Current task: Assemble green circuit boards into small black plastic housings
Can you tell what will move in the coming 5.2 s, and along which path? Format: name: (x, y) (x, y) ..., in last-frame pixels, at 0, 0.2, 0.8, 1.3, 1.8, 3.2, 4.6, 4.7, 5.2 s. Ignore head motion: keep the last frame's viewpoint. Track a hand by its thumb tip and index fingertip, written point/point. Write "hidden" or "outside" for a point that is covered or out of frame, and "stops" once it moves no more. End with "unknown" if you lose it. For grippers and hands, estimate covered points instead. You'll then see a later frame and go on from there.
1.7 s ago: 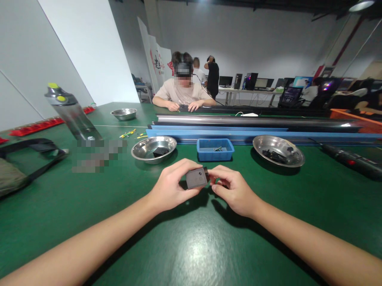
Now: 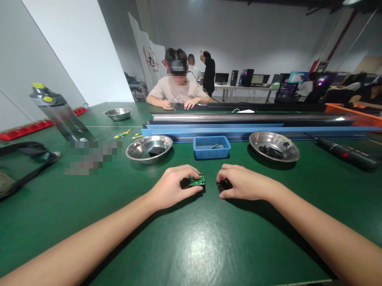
black SPD housing with circuit board: (196, 183) (197, 183) (198, 180) (206, 184) stops
flat black cover plate: (224, 186) (223, 186) (209, 175) (191, 241) hidden (202, 168) (205, 172) stops
left hand: (202, 188)/(201, 182) (203, 189)/(202, 183) (203, 182)/(202, 165) (197, 174)/(198, 176) (194, 173)/(194, 171) (200, 178)/(200, 164) stops
right hand: (220, 199)/(218, 186) (221, 197)/(218, 185) (214, 185)/(202, 171) (208, 197)/(203, 198) (202, 222)/(193, 218) (208, 176)/(208, 165) (209, 169)/(208, 168) (210, 170)/(208, 165) (208, 181)/(203, 166)

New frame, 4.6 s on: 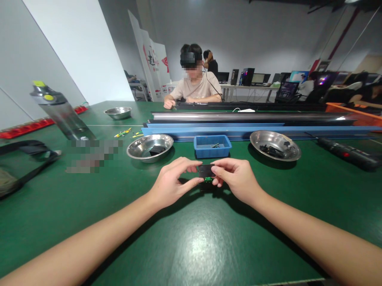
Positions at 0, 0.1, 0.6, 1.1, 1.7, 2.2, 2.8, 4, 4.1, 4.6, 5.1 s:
flat black cover plate: (206, 171) (206, 170) (206, 170) (206, 186) (207, 173) (208, 177) stops
left hand: (202, 179)/(202, 166) (201, 178)/(202, 166) (201, 177)/(202, 165) (207, 191)/(207, 179) (203, 179)/(204, 172) (204, 183)/(204, 177) (205, 183)/(204, 178) (203, 181)/(204, 175) (203, 181)/(203, 176) (202, 181)/(204, 178) (202, 186)/(205, 182)
right hand: (211, 168)/(209, 167) (211, 169)/(209, 164) (209, 180)/(205, 165) (201, 193)/(195, 177) (214, 178)/(210, 171) (215, 182)/(213, 177) (216, 182)/(212, 179) (216, 183)/(212, 179) (216, 183)/(212, 178) (213, 182)/(210, 179) (213, 184)/(209, 179)

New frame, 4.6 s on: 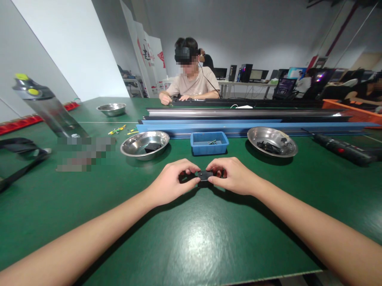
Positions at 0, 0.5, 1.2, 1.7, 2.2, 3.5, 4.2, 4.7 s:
black SPD housing with circuit board: (204, 180) (204, 180) (203, 181) (193, 164) (176, 153) stops
flat black cover plate: (204, 176) (204, 176) (203, 177) (193, 160) (176, 150) stops
round steel bowl: (145, 145) (145, 145) (145, 145) (145, 145) (145, 145) hidden (197, 167) (199, 169)
black box-shaped plastic housing: (152, 147) (152, 147) (152, 147) (152, 147) (152, 147) hidden (200, 178) (202, 180)
left hand: (199, 179)/(201, 175) (198, 183)/(201, 180) (198, 183)/(202, 181) (191, 170)/(190, 166) (179, 157)/(175, 158) unknown
right hand: (210, 180)/(207, 176) (209, 181)/(206, 176) (210, 183)/(207, 179) (210, 176)/(205, 168) (211, 174)/(207, 170) (213, 172)/(209, 172) (217, 161)/(212, 155) (211, 171)/(206, 158)

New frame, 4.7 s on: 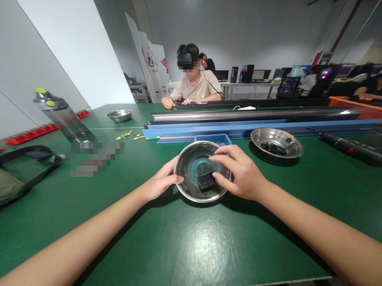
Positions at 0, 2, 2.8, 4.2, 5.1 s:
round steel bowl: (203, 172) (157, 148) hidden (152, 147) (152, 147)
black box-shaped plastic housing: (207, 182) (206, 188) (207, 196) stops
small blue plastic bin: (214, 140) (214, 140) (216, 146) (206, 162) (203, 156)
small green circuit board: (216, 145) (216, 145) (221, 149) (209, 168) (209, 166)
left hand: (185, 179)/(193, 154) (140, 147)/(144, 148) unknown
right hand: (216, 174)/(210, 160) (215, 192)/(212, 188) (227, 161)/(227, 157) (217, 167)/(213, 164) (218, 166)/(214, 170)

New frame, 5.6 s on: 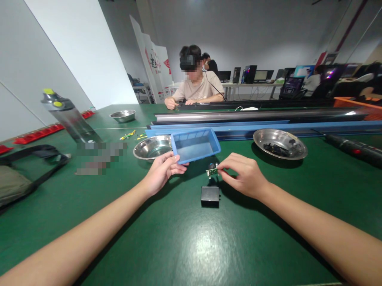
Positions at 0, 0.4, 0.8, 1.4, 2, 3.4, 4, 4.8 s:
small blue plastic bin: (195, 146) (194, 145) (205, 150) (221, 147) (231, 144) stops
small green circuit board: (213, 171) (210, 182) stops
steel bowl of black parts: (280, 145) (280, 145) (280, 145) (280, 145) (280, 144) (205, 162) stops
left hand: (183, 157)/(183, 158) (182, 155)/(183, 158) (186, 158)/(190, 163) (192, 165)/(192, 167) (192, 167)/(191, 168) (185, 167)/(190, 162) stops
right hand: (221, 170)/(217, 174) (218, 179)/(214, 182) (222, 163)/(220, 163) (232, 153)/(229, 147) (263, 151)/(260, 150) (229, 161)/(220, 159) (225, 170)/(226, 175) (223, 173)/(222, 176)

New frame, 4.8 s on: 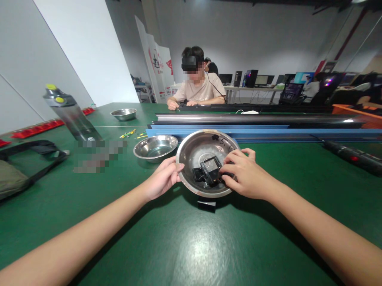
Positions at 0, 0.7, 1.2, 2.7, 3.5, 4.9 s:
black box-shaped plastic housing: (207, 205) (207, 205) (207, 205) (207, 205) (207, 205) (193, 173)
small blue plastic bin: (233, 147) (233, 147) (233, 147) (233, 147) (212, 153) (216, 145)
steel bowl of black parts: (208, 163) (202, 155) (194, 147) (278, 151) stops
flat black cover plate: (218, 176) (240, 166) (226, 204) stops
left hand: (187, 167)/(190, 163) (180, 159)/(183, 155) (172, 152)/(177, 154) (196, 176)/(198, 172) (202, 205)/(203, 193) (194, 164)/(192, 165)
right hand: (223, 175)/(222, 178) (233, 153)/(243, 169) (222, 169)/(222, 174) (255, 152)/(252, 152) (216, 172)/(215, 163) (213, 190)/(206, 184)

